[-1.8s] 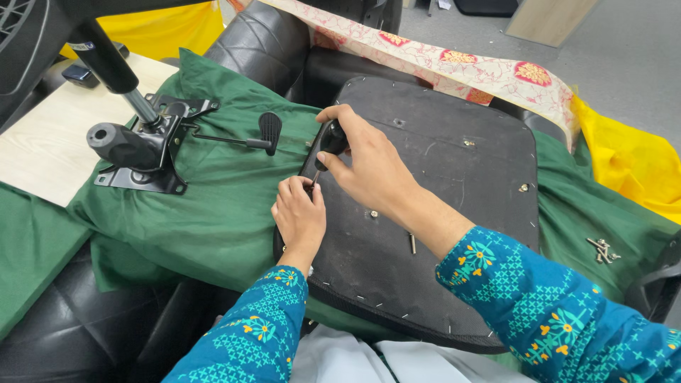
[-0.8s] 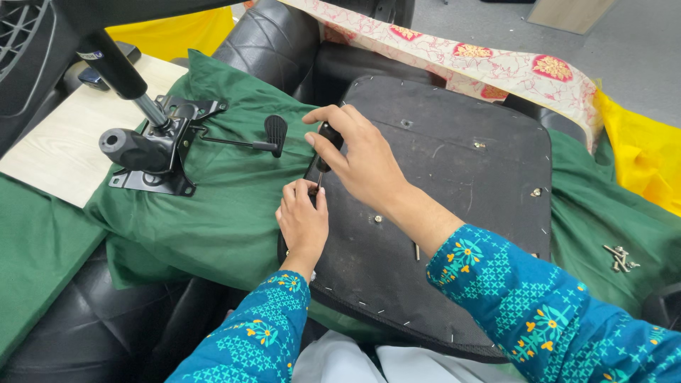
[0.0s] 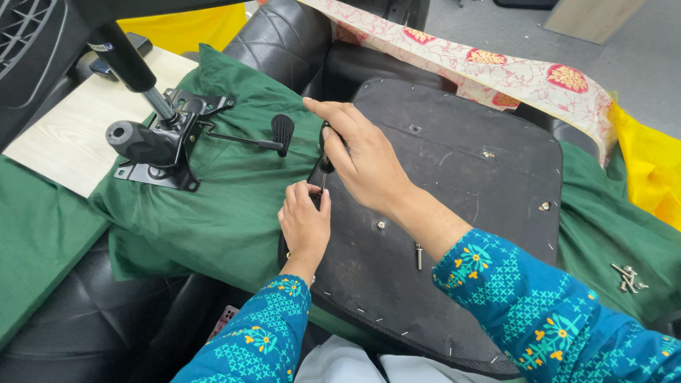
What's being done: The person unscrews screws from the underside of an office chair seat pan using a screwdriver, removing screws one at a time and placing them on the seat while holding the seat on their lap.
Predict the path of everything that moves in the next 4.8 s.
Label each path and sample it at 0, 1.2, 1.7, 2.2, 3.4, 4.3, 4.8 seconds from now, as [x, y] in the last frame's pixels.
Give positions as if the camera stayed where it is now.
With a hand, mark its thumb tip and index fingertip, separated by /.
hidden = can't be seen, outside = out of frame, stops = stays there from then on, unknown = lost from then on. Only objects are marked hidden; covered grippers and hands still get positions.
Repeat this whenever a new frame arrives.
right hand: [325, 132]/[308, 102] [321, 135]/[310, 112] [323, 145]/[312, 121] [308, 152]/[304, 131] [321, 151]/[309, 119] [299, 155]/[307, 142] [316, 154]/[324, 144]

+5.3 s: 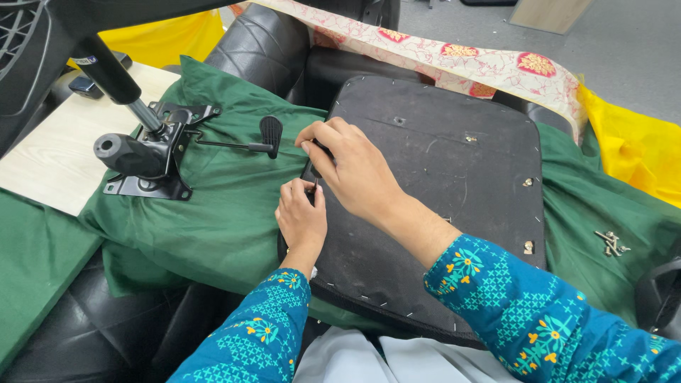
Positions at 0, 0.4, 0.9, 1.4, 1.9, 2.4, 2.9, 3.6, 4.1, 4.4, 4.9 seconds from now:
black-handled screwdriver: [318, 162] [322, 155] [313, 181] [309, 200] [312, 199] [304, 204] [307, 208] [308, 213] stops
left hand: [319, 188]/[309, 188] [318, 189]/[312, 186] [318, 218]/[297, 200] [304, 219]/[299, 215] [308, 222]/[301, 217] [308, 222]/[301, 219] [313, 223]/[306, 224] [308, 234]/[308, 222] [310, 232]/[300, 220] [307, 234]/[304, 222] [314, 233]/[296, 217]
right hand: [307, 149]/[305, 143] [319, 159]/[309, 131] [314, 182]/[302, 150] [307, 199]/[292, 164] [309, 181]/[294, 141] [281, 199]/[282, 184] [299, 186]/[279, 159] [297, 187]/[288, 162] [294, 192]/[285, 167] [296, 188]/[282, 165] [296, 192]/[289, 174]

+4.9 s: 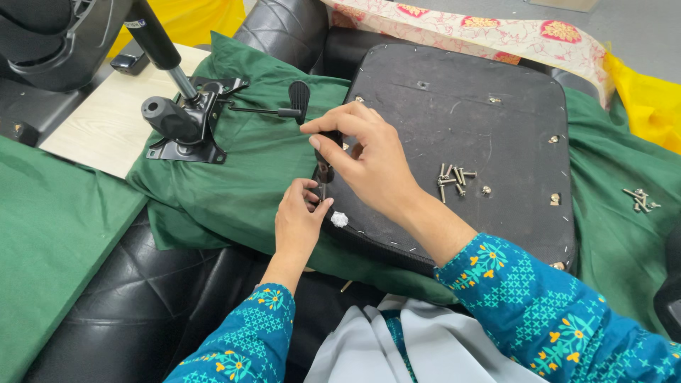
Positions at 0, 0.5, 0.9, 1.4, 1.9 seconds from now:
black-handled screwdriver: [326, 166] [327, 163] [326, 160] [331, 147] [327, 152]
left hand: [331, 201]/[314, 187] [327, 205]/[324, 197] [330, 196]/[327, 193] [333, 197]/[325, 182] [332, 196]/[328, 189]
right hand: [317, 143]/[309, 127] [326, 130]/[311, 113] [316, 133]/[307, 121] [337, 120]/[317, 92] [324, 121]/[310, 108]

